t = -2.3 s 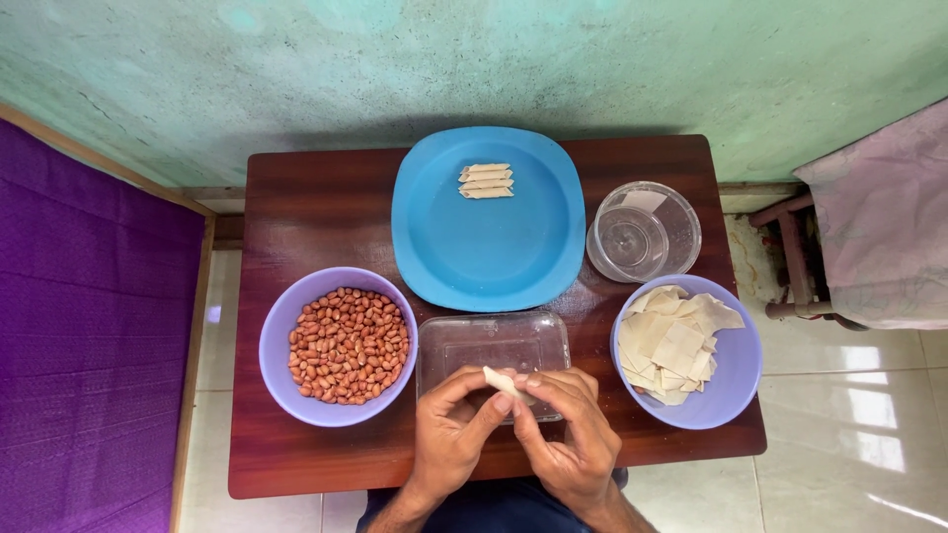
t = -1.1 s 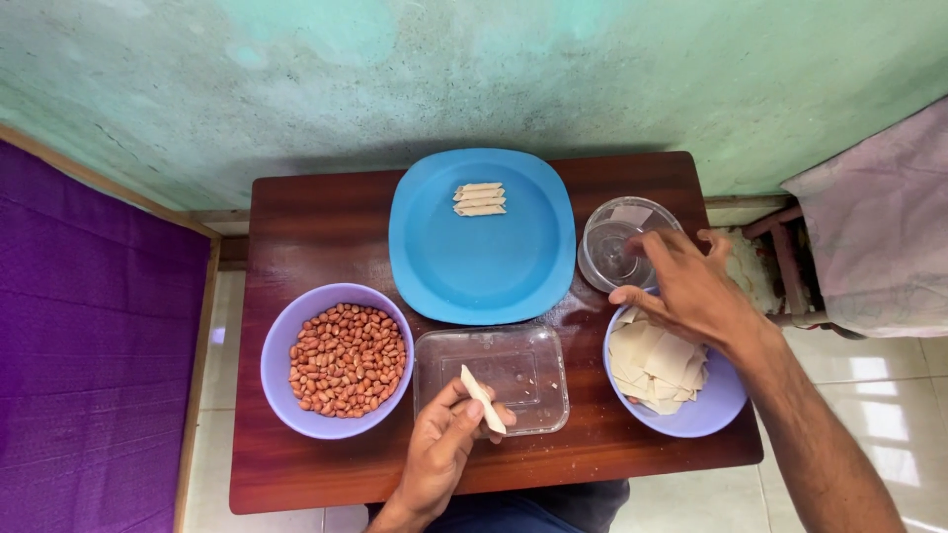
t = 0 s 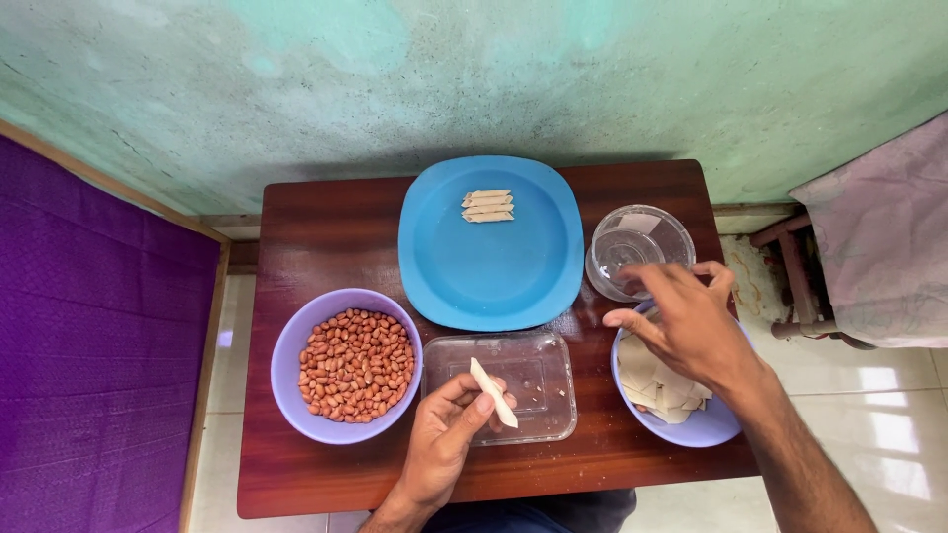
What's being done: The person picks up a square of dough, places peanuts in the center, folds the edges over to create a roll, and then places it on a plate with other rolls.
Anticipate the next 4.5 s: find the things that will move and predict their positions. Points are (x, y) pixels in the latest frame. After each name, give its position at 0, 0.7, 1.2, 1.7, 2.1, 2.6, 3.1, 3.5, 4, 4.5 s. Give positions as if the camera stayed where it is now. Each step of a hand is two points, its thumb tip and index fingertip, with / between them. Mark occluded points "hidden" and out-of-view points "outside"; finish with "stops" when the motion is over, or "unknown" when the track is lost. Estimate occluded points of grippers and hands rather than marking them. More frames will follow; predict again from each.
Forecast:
dough roll: (495, 392) (505, 391) (516, 394) (513, 393) (507, 390) (501, 392) (506, 393) (507, 406) (502, 407) (498, 405)
left hand: (492, 398)/(505, 387) (503, 397)/(514, 387) (515, 400)/(526, 393) (512, 400)/(522, 396) (505, 399)/(513, 384) (501, 399)/(507, 383) (506, 399)/(509, 386) (514, 415)/(510, 397) (506, 418)/(490, 376) (510, 421)/(481, 363)
right hand: (608, 323)/(619, 279) (580, 418)/(576, 404) (555, 423)/(555, 416) (541, 414)/(537, 402) (515, 413)/(523, 372) (508, 420)/(508, 386) (510, 412)/(515, 386) (519, 415)/(528, 400) (511, 420)/(526, 394) (511, 426)/(519, 403)

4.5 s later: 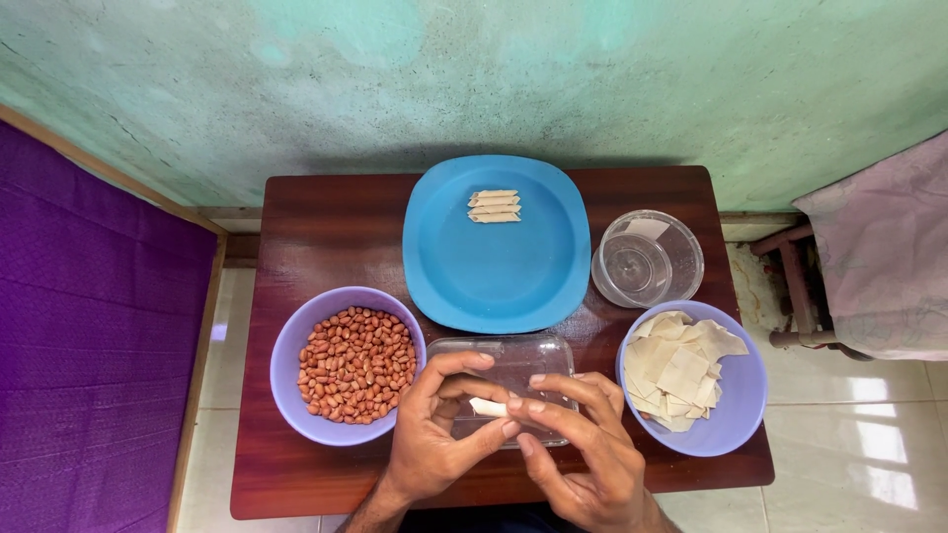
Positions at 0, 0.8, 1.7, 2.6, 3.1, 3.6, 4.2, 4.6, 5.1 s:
dough roll: (508, 410) (518, 413) (519, 415) (541, 430) (547, 440) (537, 433) (526, 426) (517, 420) (514, 419)
left hand: (519, 427)/(491, 366) (525, 427)/(500, 371) (528, 429)/(499, 371) (545, 445)/(521, 387) (541, 448)/(536, 428) (537, 447)/(513, 379) (530, 441)/(500, 375) (525, 438)/(492, 371) (521, 437)/(489, 371)
right hand: (521, 432)/(530, 409) (540, 438)/(549, 415) (532, 425)/(545, 402) (544, 441)/(572, 424) (539, 446)/(580, 421) (543, 448)/(597, 417) (533, 439)/(577, 408) (529, 432)/(564, 412) (521, 428)/(547, 420)

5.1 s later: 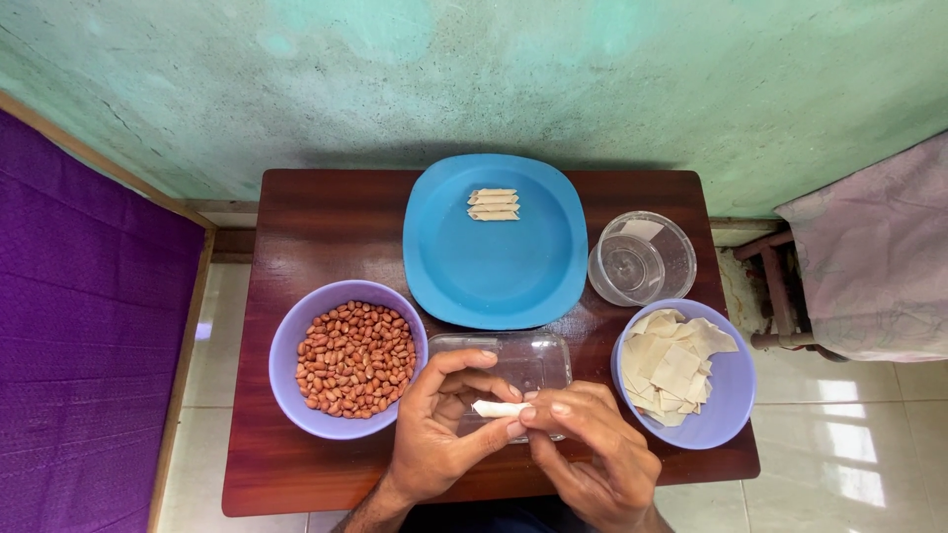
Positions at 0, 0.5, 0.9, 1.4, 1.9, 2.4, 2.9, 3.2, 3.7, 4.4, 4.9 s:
dough roll: (518, 410) (524, 412) (533, 422) (527, 421) (522, 416) (517, 411) (517, 406) (517, 406) (536, 406) (517, 352) (500, 238)
left hand: (525, 428)/(493, 363) (530, 422)/(532, 400) (532, 433)/(534, 417) (533, 445)/(513, 391) (525, 426)/(501, 380) (523, 422)/(500, 377) (517, 418)/(500, 385) (507, 422)/(494, 401) (481, 428)/(471, 401) (508, 367)/(502, 345) (480, 248)/(485, 235)
right hand: (524, 420)/(553, 410) (532, 423)/(580, 389) (534, 433)/(582, 388) (533, 434)/(589, 393) (526, 427)/(570, 400) (526, 418)/(555, 413) (525, 412)/(548, 403) (528, 413)/(553, 395) (548, 420)/(561, 382) (533, 368)/(535, 339) (523, 240)/(518, 228)

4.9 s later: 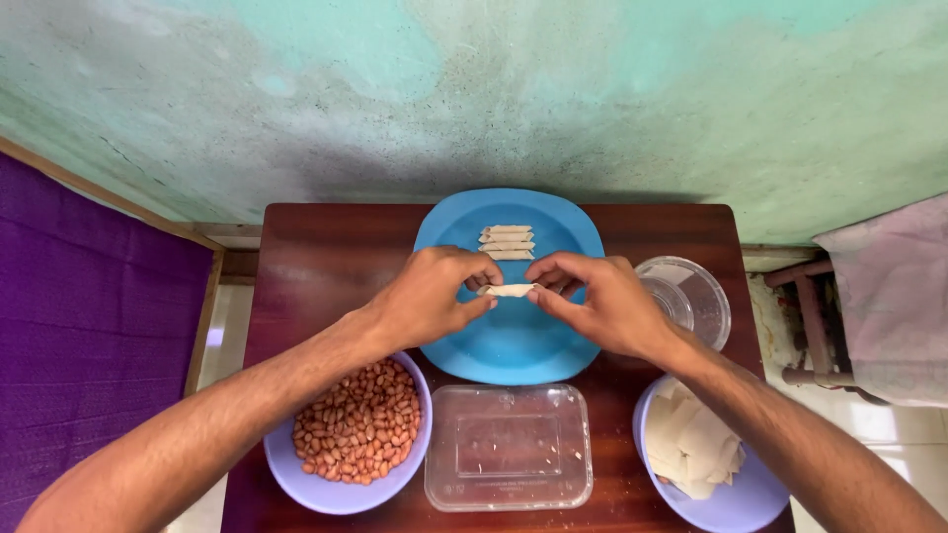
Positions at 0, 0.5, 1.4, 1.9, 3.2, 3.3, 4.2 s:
dough roll: (511, 290) (509, 271) stops
left hand: (489, 301)/(495, 286) (490, 277)/(492, 269) (481, 266)/(486, 254) (482, 269)/(489, 251) (455, 260)/(463, 253) (435, 303)/(443, 293) (520, 530)/(526, 503)
right hand: (537, 296)/(532, 281) (532, 281)/(527, 264) (527, 271)/(532, 264) (525, 271)/(532, 264) (561, 257)/(548, 254) (566, 289)/(559, 281) (561, 519)/(548, 493)

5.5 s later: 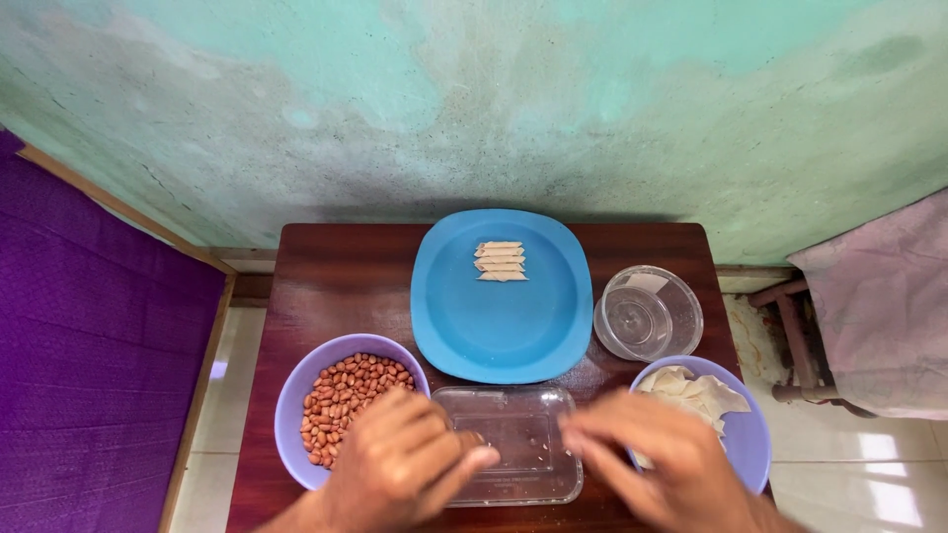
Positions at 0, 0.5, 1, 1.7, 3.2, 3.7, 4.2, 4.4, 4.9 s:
dough roll: (501, 244) (501, 244) (494, 245) (497, 220) (496, 244) stops
left hand: (500, 453)/(464, 452) (460, 264)/(459, 265) (469, 261)/(464, 259) (488, 245)/(481, 223) (483, 264)/(484, 244) (480, 269)/(483, 247) (480, 281)/(468, 272) (482, 276)/(470, 272) (485, 277)/(478, 269)
right hand: (567, 449)/(563, 426) (505, 243)/(502, 243) (499, 255)/(496, 246) (500, 227)/(505, 215) (522, 259)/(511, 247) (528, 266)/(522, 251) (526, 283)/(532, 283) (523, 279)/(529, 281) (515, 283)/(519, 270)

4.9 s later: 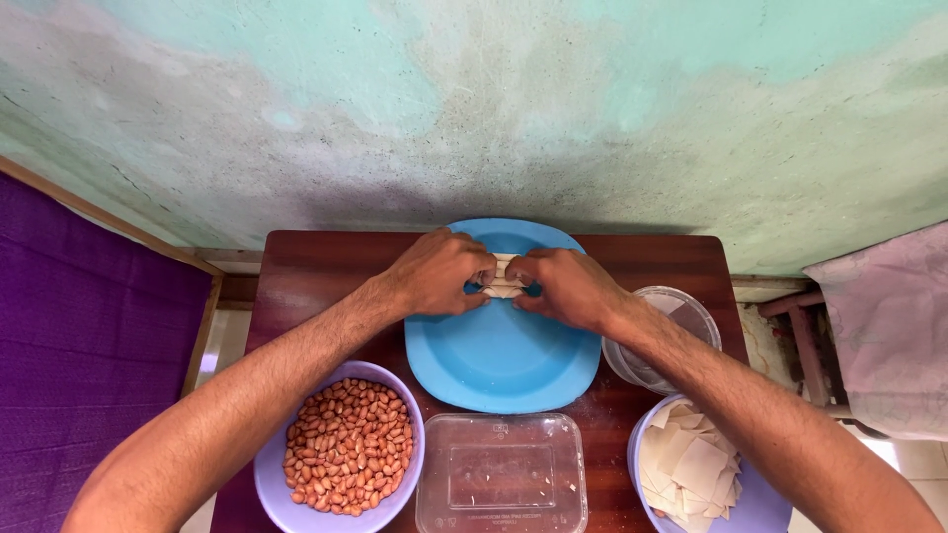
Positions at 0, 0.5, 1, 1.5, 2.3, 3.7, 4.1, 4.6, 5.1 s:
left hand: (485, 293)/(478, 285) (488, 293)/(480, 289) (488, 295)/(480, 293) (493, 293)/(479, 296) (497, 308)/(495, 309) (496, 307)/(497, 306) (494, 301)/(493, 302) stops
right hand: (517, 301)/(522, 287) (509, 298)/(518, 295) (506, 301)/(519, 299) (512, 294)/(512, 293) (513, 300)/(509, 292) (511, 316)/(520, 313) (510, 309)/(523, 307) stops

